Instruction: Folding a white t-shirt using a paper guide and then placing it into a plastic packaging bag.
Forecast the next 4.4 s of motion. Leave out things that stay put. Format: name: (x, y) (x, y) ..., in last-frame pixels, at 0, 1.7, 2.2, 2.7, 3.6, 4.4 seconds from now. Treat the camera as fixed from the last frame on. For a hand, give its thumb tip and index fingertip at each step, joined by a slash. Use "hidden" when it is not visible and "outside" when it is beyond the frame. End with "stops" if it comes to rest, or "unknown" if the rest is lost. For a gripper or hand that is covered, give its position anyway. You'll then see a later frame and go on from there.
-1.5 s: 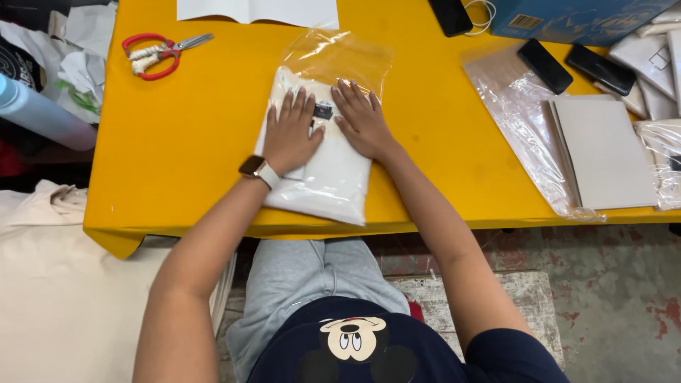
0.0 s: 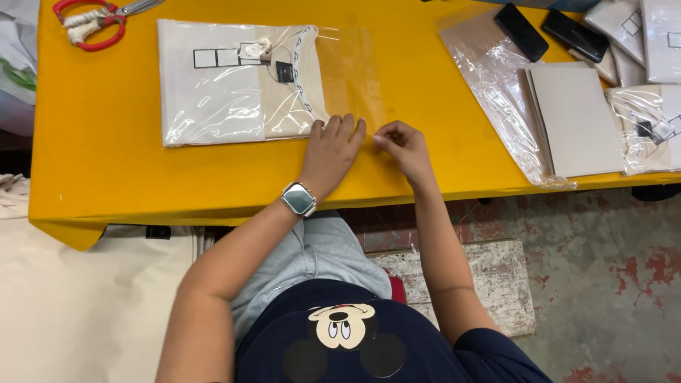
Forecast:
folded white t-shirt in clear plastic bag: (250, 83) (324, 115) (322, 118) (320, 118) stops
right hand: (378, 136)/(379, 132) (395, 144)/(402, 150) (376, 179)/(388, 173) (386, 180)/(384, 159) (381, 177)/(382, 165) (384, 176)/(386, 175)

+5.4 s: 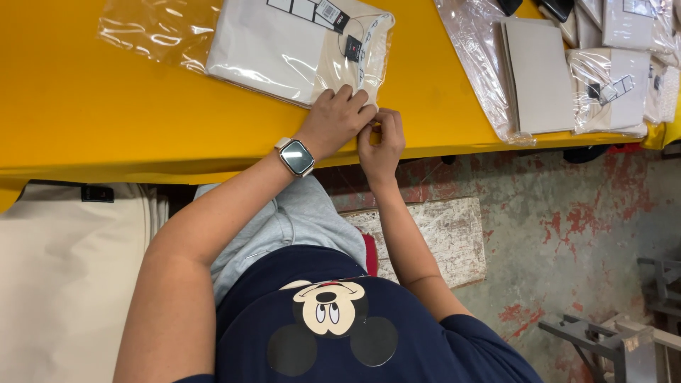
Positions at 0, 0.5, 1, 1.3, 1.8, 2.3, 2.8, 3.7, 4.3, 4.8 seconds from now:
folded white t-shirt in clear plastic bag: (296, 50) (297, 50) (298, 52) (296, 51) (297, 50) (298, 50) (289, 48) (258, 52) (278, 84) (281, 104)
left hand: (366, 109)/(361, 116) (367, 110)/(361, 118) (366, 113)/(362, 116) (364, 114)/(361, 114) (365, 111)/(361, 114) (370, 120)/(381, 105) (379, 124)/(392, 97) (163, 11)/outside (240, 113)/(199, 59) (289, 60)/(267, 14)
right hand: (373, 124)/(370, 121) (374, 116)/(377, 123) (380, 115)/(386, 111) (371, 121)/(376, 113) (378, 118)/(381, 110) (383, 112)/(390, 101) (428, 81)/(377, 89) (373, 144)/(366, 103) (391, 70)/(398, 40) (304, 66)/(309, 24)

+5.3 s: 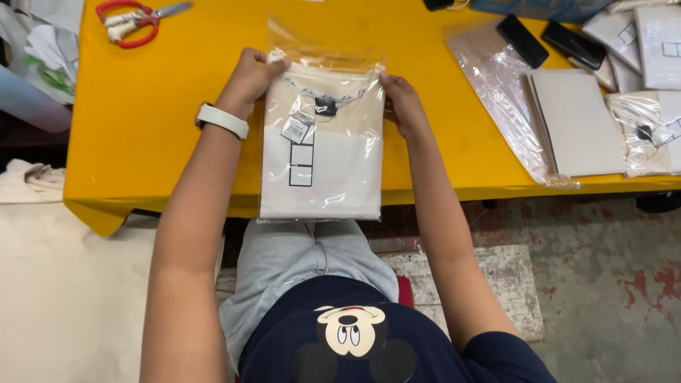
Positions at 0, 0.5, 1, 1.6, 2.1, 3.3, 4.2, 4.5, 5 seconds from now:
folded white t-shirt in clear plastic bag: (322, 138) (359, 10) (342, 66) (342, 75) (337, 94) (341, 84) (345, 115) (342, 114) (340, 112)
thin clear adhesive backing strip: hidden hidden (356, 178) (370, 178) (368, 179) hidden (420, 176) (418, 176) (414, 178)
left hand: (287, 59)/(267, 60) (288, 13)/(282, 13) (314, 119)/(318, 85) (296, 103)/(285, 64) (316, 139)/(319, 103) (317, 154)/(324, 116) (299, 154)/(311, 155) (291, 137)/(295, 143) (278, 135)/(283, 131)
right hand: (381, 73)/(376, 83) (431, 19)/(431, 17) (322, 161)/(319, 153) (313, 182)/(310, 180) (301, 187)/(296, 182) (402, 140)/(386, 121) (420, 139)/(406, 147) (408, 129)/(399, 139) (397, 124)/(401, 139)

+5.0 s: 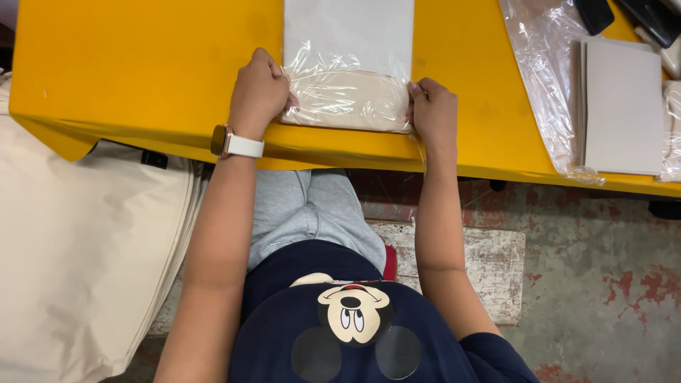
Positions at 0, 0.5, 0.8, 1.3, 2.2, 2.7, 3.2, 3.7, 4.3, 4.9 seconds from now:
folded white t-shirt in clear plastic bag: (347, 62) (345, 49) (345, 49) (338, 57) (336, 54) (336, 61) (332, 55) (329, 48) (338, 46) (347, 44)
thin clear adhesive backing strip: (419, 154) (433, 179) (416, 225) (583, 353) hidden hidden hidden hidden hidden hidden
left hand: (271, 80)/(276, 76) (253, 62)/(235, 56) (329, 92)/(326, 44) (331, 63)/(315, 8) (343, 92)/(335, 9) outside (319, 112)/(310, 65) (323, 118)/(310, 71) (345, 7)/outside outside
right hand: (413, 86)/(413, 105) (442, 102)/(448, 110) (418, 227)/(426, 227) (525, 152)/(508, 148) (349, 43)/(341, 4) outside (366, 143)/(391, 108) (430, 69)/(434, 83) (367, 7)/outside outside

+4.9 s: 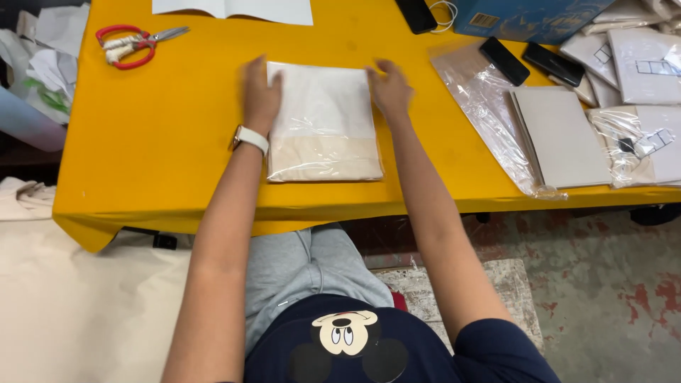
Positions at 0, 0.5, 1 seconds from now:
folded white t-shirt in clear plastic bag: (322, 122) (344, 66) (313, 128)
left hand: (278, 72)/(263, 55) (285, 66)/(267, 52) (316, 149)/(298, 121)
right hand: (370, 67)/(377, 61) (417, 78)/(423, 65) (321, 141)/(320, 115)

